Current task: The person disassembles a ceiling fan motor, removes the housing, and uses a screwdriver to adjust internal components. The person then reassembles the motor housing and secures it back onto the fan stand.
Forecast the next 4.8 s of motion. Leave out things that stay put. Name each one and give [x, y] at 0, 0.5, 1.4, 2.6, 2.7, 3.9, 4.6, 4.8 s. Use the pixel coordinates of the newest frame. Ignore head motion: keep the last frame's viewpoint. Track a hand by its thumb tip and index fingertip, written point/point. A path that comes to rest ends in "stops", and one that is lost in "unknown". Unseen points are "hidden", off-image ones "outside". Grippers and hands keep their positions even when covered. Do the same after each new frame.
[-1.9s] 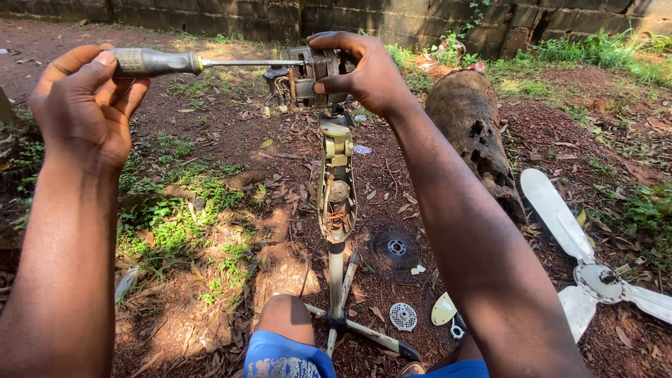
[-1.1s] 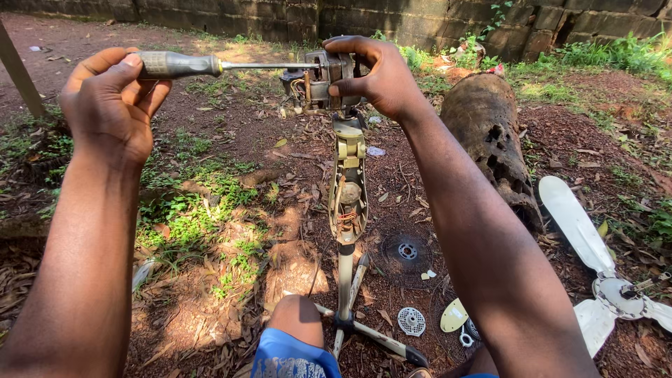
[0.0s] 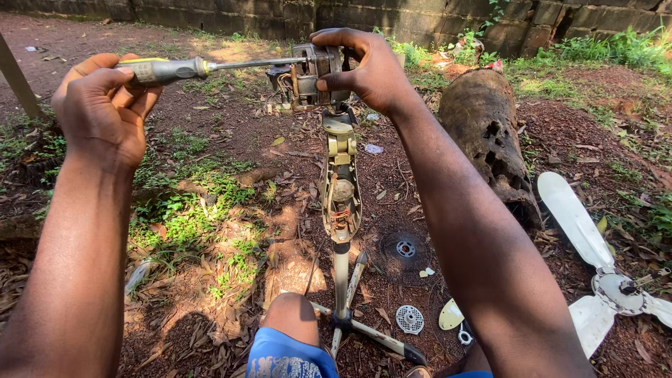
grey and yellow screwdriver: [201, 68] [204, 74] [196, 50] [200, 63] [201, 62] [197, 61] [200, 53] [203, 67]
left hand: [117, 72]/[114, 57] [118, 68]/[139, 57] [94, 31]/[120, 45] [105, 47]/[107, 41] [106, 46]/[106, 40] [108, 44]/[121, 40] [108, 58]/[112, 46] [116, 61]/[117, 41]

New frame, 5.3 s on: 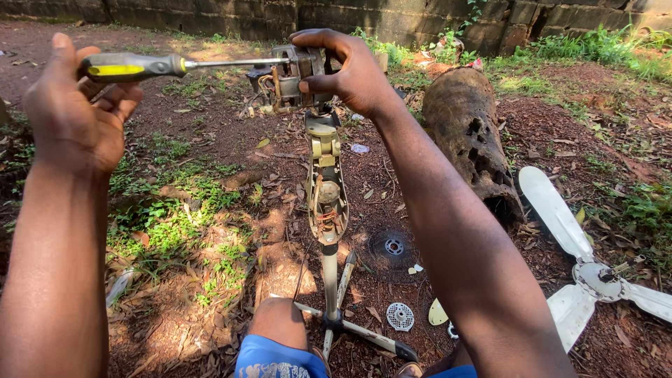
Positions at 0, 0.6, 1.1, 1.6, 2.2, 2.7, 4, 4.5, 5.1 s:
grey and yellow screwdriver: [181, 65] [176, 57] [183, 72] [199, 69] [294, 154] [502, 267] [453, 319] [448, 313] [443, 273]
metal fan motor: [298, 76] [296, 76] [297, 76] [293, 79] [305, 90] stops
left hand: [65, 51]/[100, 56] [77, 48]/[70, 39] [97, 57]/[109, 55] [104, 49]/[111, 44] [221, 160]/[224, 156] [390, 266]/[411, 271] [419, 309]/[428, 312] [414, 318]/[419, 321] [415, 263]/[423, 262]
right hand: [304, 92]/[297, 42] [299, 91]/[294, 40] [301, 93]/[295, 39] [298, 91]/[290, 42] [381, 149]/[386, 103] [508, 250]/[493, 258] [447, 315]/[449, 313] [446, 315]/[450, 314] [425, 275]/[420, 276]

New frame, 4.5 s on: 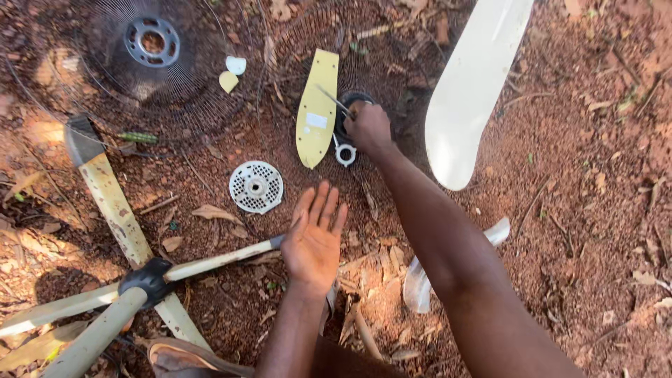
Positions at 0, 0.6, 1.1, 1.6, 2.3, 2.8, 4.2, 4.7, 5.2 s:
grey and yellow screwdriver: [350, 113] [319, 300] hidden hidden hidden hidden hidden hidden hidden
left hand: [300, 207]/[311, 185] [186, 338]/[228, 273] unknown
right hand: [348, 119]/[352, 113] [252, 351]/[243, 331] unknown

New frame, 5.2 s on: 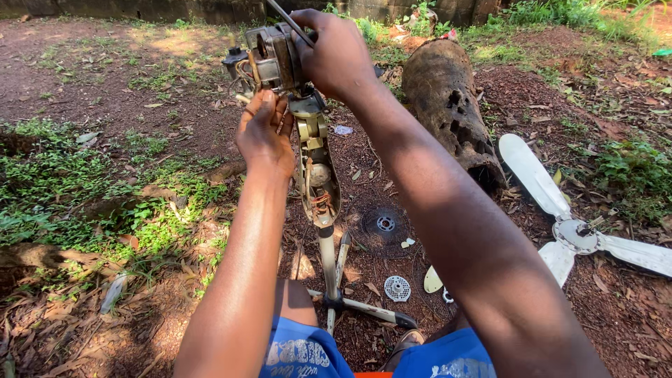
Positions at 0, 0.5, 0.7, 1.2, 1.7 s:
grey and yellow screwdriver: [312, 44] [283, 117] [176, 155] [191, 133] [177, 117]
left hand: [265, 99]/[265, 91] [215, 171]/[232, 154] [71, 175]/[124, 170] [104, 150]/[150, 130] [83, 135]/[117, 123]
right hand: [290, 33]/[292, 11] [283, 60]/[258, 57] [349, 41]/[311, 42] [277, 27]/[286, 0] [279, 24]/[287, 28]

